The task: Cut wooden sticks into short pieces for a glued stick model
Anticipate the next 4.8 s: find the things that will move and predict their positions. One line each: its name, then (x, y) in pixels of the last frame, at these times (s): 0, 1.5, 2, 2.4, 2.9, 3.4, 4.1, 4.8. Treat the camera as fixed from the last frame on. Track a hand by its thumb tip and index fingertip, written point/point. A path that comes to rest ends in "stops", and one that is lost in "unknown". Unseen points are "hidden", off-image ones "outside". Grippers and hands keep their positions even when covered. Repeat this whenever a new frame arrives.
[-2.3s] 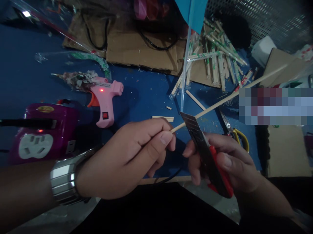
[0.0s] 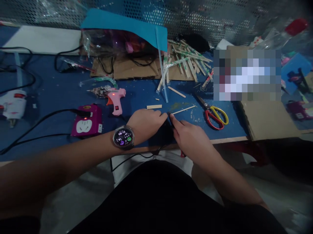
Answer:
left hand: (158, 119)/(159, 122) (175, 139)/(166, 115) (173, 136)/(166, 114) (176, 139)/(166, 114) (177, 139)/(166, 114) (175, 138)/(166, 114) (176, 138)/(167, 115) (178, 140)/(166, 114)

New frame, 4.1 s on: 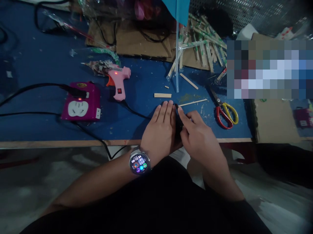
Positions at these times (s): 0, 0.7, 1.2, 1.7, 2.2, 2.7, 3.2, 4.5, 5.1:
left hand: (182, 133)/(176, 106) (184, 135)/(175, 106) (182, 133)/(175, 107) (182, 134)/(176, 106) (184, 136)/(176, 105) (185, 136)/(176, 104) (183, 135)/(175, 106) (180, 134)/(176, 106) (175, 134)/(175, 107)
right hand: (184, 127)/(177, 109) (183, 122)/(176, 104) (185, 130)/(179, 112) (183, 124)/(177, 106) (182, 121)/(175, 103) (182, 119)/(174, 102) (184, 127)/(177, 108) (181, 124)/(176, 105) (182, 130)/(177, 111)

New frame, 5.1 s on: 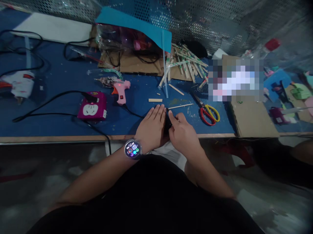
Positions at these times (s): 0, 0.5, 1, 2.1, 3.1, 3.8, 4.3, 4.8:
red utility knife: (168, 122) (167, 120) (166, 116) (170, 121) (176, 118) (170, 116) stops
left hand: (167, 132)/(166, 109) (168, 132)/(166, 111) (169, 126)/(165, 106) (168, 126)/(164, 107) (168, 126)/(162, 107) (167, 125)/(162, 107) (164, 122)/(162, 106) (162, 124)/(163, 107)
right hand: (172, 126)/(168, 112) (171, 124)/(167, 111) (169, 118)/(166, 105) (173, 126)/(169, 113) (178, 124)/(173, 110) (172, 122)/(168, 108) (172, 122)/(167, 108) (171, 120)/(166, 107)

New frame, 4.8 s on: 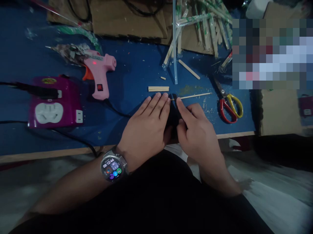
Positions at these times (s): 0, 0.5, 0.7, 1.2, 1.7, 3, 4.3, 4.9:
red utility knife: (178, 113) (177, 114) (178, 117) (178, 115) (176, 116) (177, 119) (215, 110) (195, 95)
long thin wooden stick: (186, 98) (186, 98) (186, 98) (187, 100) (186, 99) (189, 100) (182, 92) (225, 68)
left hand: (169, 125)/(170, 99) (170, 124)/(171, 99) (171, 123)/(171, 98) (171, 124)/(172, 101) (170, 125)/(172, 100) (172, 127)/(173, 104) (157, 98)/(156, 98) (165, 86)/(165, 89)
right hand: (182, 121)/(175, 99) (182, 121)/(176, 99) (182, 125)/(176, 103) (181, 121)/(176, 99) (180, 122)/(174, 99) (182, 126)/(177, 104) (218, 111)/(204, 105) (177, 95)/(164, 92)

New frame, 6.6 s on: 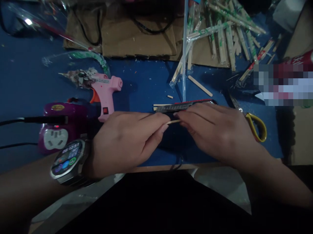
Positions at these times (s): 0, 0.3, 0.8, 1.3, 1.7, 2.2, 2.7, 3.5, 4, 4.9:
long thin wooden stick: (177, 121) (175, 130) (175, 134) (176, 137) (177, 139) (177, 141) (177, 142) (178, 143) (177, 136) (176, 133)
left hand: (164, 126)/(166, 128) (165, 135)/(162, 141) (170, 138)/(156, 148) (175, 141)/(158, 152) (175, 143)/(157, 153) (174, 144)/(157, 155) (173, 146)/(155, 156) (173, 145)/(154, 156) (172, 138)/(156, 148) (163, 133)/(156, 149)
right hand: (183, 122)/(175, 120) (184, 130)/(180, 134) (181, 134)/(180, 138) (186, 134)/(181, 141) (185, 136)/(182, 142) (185, 138)/(183, 144) (183, 140)/(181, 145) (183, 140)/(182, 145) (184, 136)/(183, 140) (182, 136)/(179, 137)

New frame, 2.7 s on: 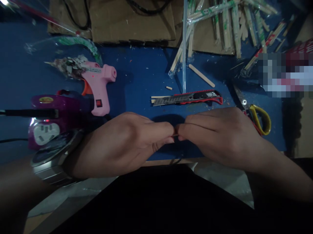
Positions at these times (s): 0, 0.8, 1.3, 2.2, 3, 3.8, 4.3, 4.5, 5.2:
long thin wooden stick: (177, 135) (177, 137) (177, 129) (175, 126) (176, 134) (182, 128) (179, 130) (179, 130) (202, 135)
short wooden stick piece: hidden hidden hidden hidden hidden (171, 131) (172, 132) (172, 132) (161, 134)
left hand: (172, 140)/(153, 151) (172, 139)/(152, 151) (171, 131)/(154, 142) (161, 126)/(154, 143) (171, 136)/(149, 154) (179, 136)/(156, 147) (180, 138)/(153, 148) (179, 137)/(153, 147) (172, 140)/(150, 152)
right hand: (183, 133)/(181, 138) (183, 133)/(181, 139) (184, 129)/(183, 134) (182, 129)/(178, 130) (184, 134)/(175, 132) (188, 125)/(182, 129) (189, 127)/(181, 132) (189, 127)/(181, 132) (183, 143)/(195, 141)

